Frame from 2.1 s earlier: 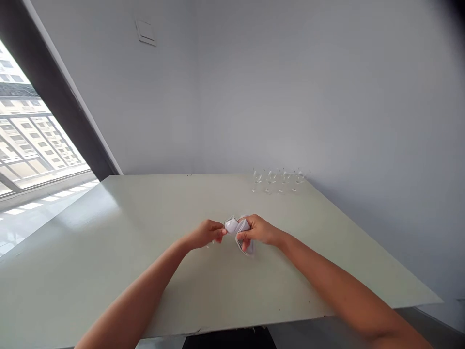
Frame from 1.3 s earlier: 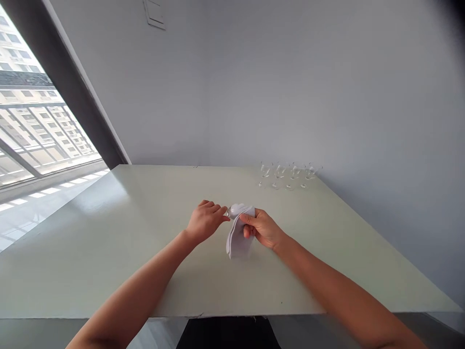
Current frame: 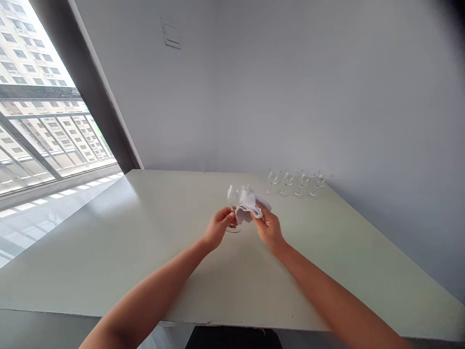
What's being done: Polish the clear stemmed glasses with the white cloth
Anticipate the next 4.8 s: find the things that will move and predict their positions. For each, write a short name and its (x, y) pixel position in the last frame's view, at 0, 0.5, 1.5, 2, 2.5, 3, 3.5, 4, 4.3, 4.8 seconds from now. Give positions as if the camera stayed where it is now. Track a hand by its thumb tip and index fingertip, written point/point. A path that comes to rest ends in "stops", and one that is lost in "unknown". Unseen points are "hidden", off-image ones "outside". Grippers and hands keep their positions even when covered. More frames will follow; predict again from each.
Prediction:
white cloth: (249, 206) (236, 209) (251, 209) (236, 223) (243, 212) (236, 220) (232, 229) (229, 249) (232, 252) (232, 252)
clear stemmed glass: (234, 202) (243, 205) (216, 202) (219, 208) (216, 205) (221, 205) (218, 211) (217, 201) (222, 203) (258, 184)
left hand: (235, 213)/(237, 214) (233, 219)/(236, 223) (223, 204)/(220, 201) (231, 209)/(222, 200) (228, 208)/(218, 202) (228, 208)/(224, 204) (235, 214)/(220, 201) (226, 207)/(213, 196) (233, 211)/(219, 200) (235, 221)/(229, 206)
right hand: (253, 211)/(250, 200) (238, 212)/(237, 216) (249, 211)/(245, 211) (235, 228)/(228, 228) (249, 215)/(242, 211) (236, 230)/(232, 226) (242, 217)/(237, 214) (234, 225)/(231, 229) (231, 219)/(230, 217) (253, 192)/(253, 196)

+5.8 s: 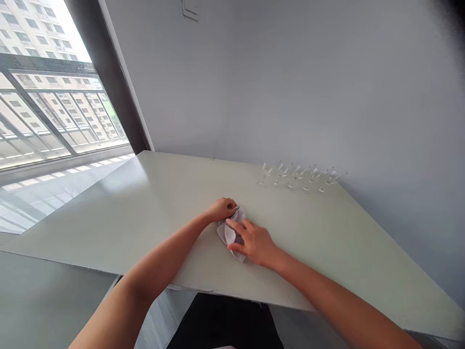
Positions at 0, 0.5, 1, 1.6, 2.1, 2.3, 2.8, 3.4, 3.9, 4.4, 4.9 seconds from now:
white cloth: (234, 234) (254, 218) (230, 232) (225, 182) (142, 180) (103, 197) (128, 222) (248, 230) (348, 225) (384, 280) (283, 243)
left hand: (234, 210)/(232, 211) (235, 196)/(240, 195) (237, 233)/(235, 214) (236, 190)/(233, 181) (162, 179)/(153, 176) (131, 191)/(118, 188) (153, 219)/(143, 211) (226, 244)/(225, 232) (232, 244)/(228, 233) (233, 244)/(231, 234) (235, 240)/(237, 233)
right hand: (233, 239)/(233, 224) (263, 238)/(257, 235) (260, 230)/(252, 231) (260, 232)/(255, 236) (258, 233)/(254, 237) (259, 235)/(255, 237) (272, 230)/(264, 230) (238, 264)/(236, 235) (343, 229)/(340, 221) (378, 278)/(372, 271) (284, 237)/(276, 229)

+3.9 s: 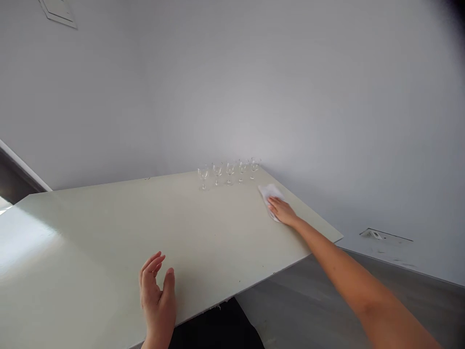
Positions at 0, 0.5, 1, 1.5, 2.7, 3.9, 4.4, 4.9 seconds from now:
white cloth: (273, 201) (300, 231) (230, 240) stops
clear stemmed glass: (203, 177) (203, 177) (203, 177) (203, 177) (184, 182) (81, 198) stops
clear stemmed glass: (217, 174) (217, 174) (217, 174) (217, 174) (217, 174) (217, 174) (218, 174) (140, 200)
left hand: (171, 270)/(165, 260) (173, 269)/(170, 259) (175, 264)/(177, 254) (192, 227)/(194, 224) (188, 189)/(188, 187) (114, 207)/(109, 201) (221, 183)/(219, 179) (149, 210)/(149, 208)
right hand: (269, 205)/(267, 200) (294, 232)/(291, 229) (223, 235)/(217, 230) (202, 213)/(196, 216) (218, 189)/(221, 180) (219, 186)/(221, 186) (226, 182)/(227, 186) (222, 184)/(224, 187)

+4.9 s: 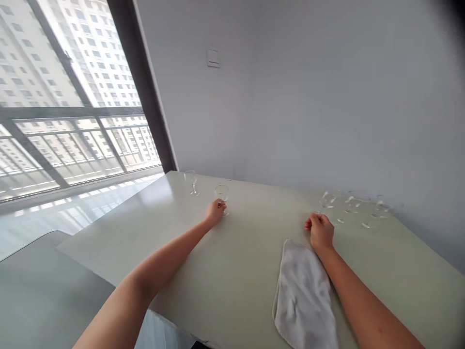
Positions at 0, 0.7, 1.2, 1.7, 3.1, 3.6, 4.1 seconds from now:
clear stemmed glass: (222, 196) (182, 189) stops
clear stemmed glass: (327, 203) (327, 203) (317, 202) (306, 201) (172, 197) stops
clear stemmed glass: (350, 207) (350, 207) (350, 207) (350, 207) (350, 207) (352, 208) (323, 205)
left hand: (225, 207)/(225, 205) (190, 197)/(189, 196) (189, 197)/(188, 196) (185, 201)/(184, 198) (183, 203)/(180, 204) (174, 209)/(162, 202) (166, 207)/(154, 201)

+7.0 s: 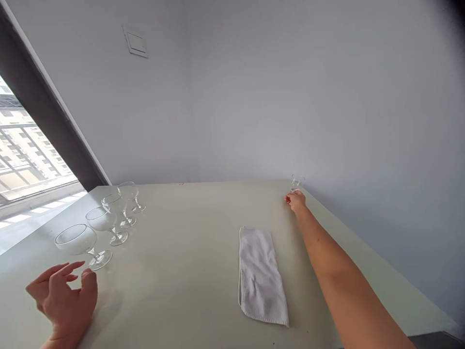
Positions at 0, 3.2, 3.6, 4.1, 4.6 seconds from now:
white cloth: (261, 274) (241, 266) (210, 222) (312, 213) (330, 250)
clear stemmed glass: (296, 186) (41, 281) stops
right hand: (289, 189)/(290, 189) (225, 283)/(220, 254) (198, 228)/(200, 218) (300, 208)/(303, 204) (313, 250)/(311, 230)

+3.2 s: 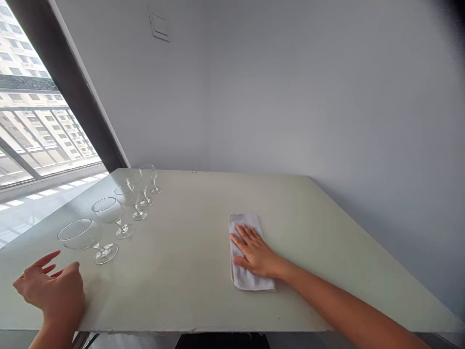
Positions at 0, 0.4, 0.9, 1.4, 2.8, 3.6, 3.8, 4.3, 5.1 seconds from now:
white cloth: (249, 252) (221, 210) (323, 211) (339, 248) (239, 254) (260, 231) (246, 237) (238, 249) (251, 253)
clear stemmed glass: (150, 178) (150, 178) (150, 178) (150, 178) (159, 178) (231, 206) (233, 208) (236, 224) (240, 223)
right hand: (236, 263)/(232, 238) (212, 213)/(213, 204) (313, 204)/(317, 200) (322, 245)/(322, 227) (223, 254)/(220, 232) (267, 210)/(260, 215) (249, 219)/(245, 225) (236, 234)/(237, 239) (245, 230)/(245, 232)

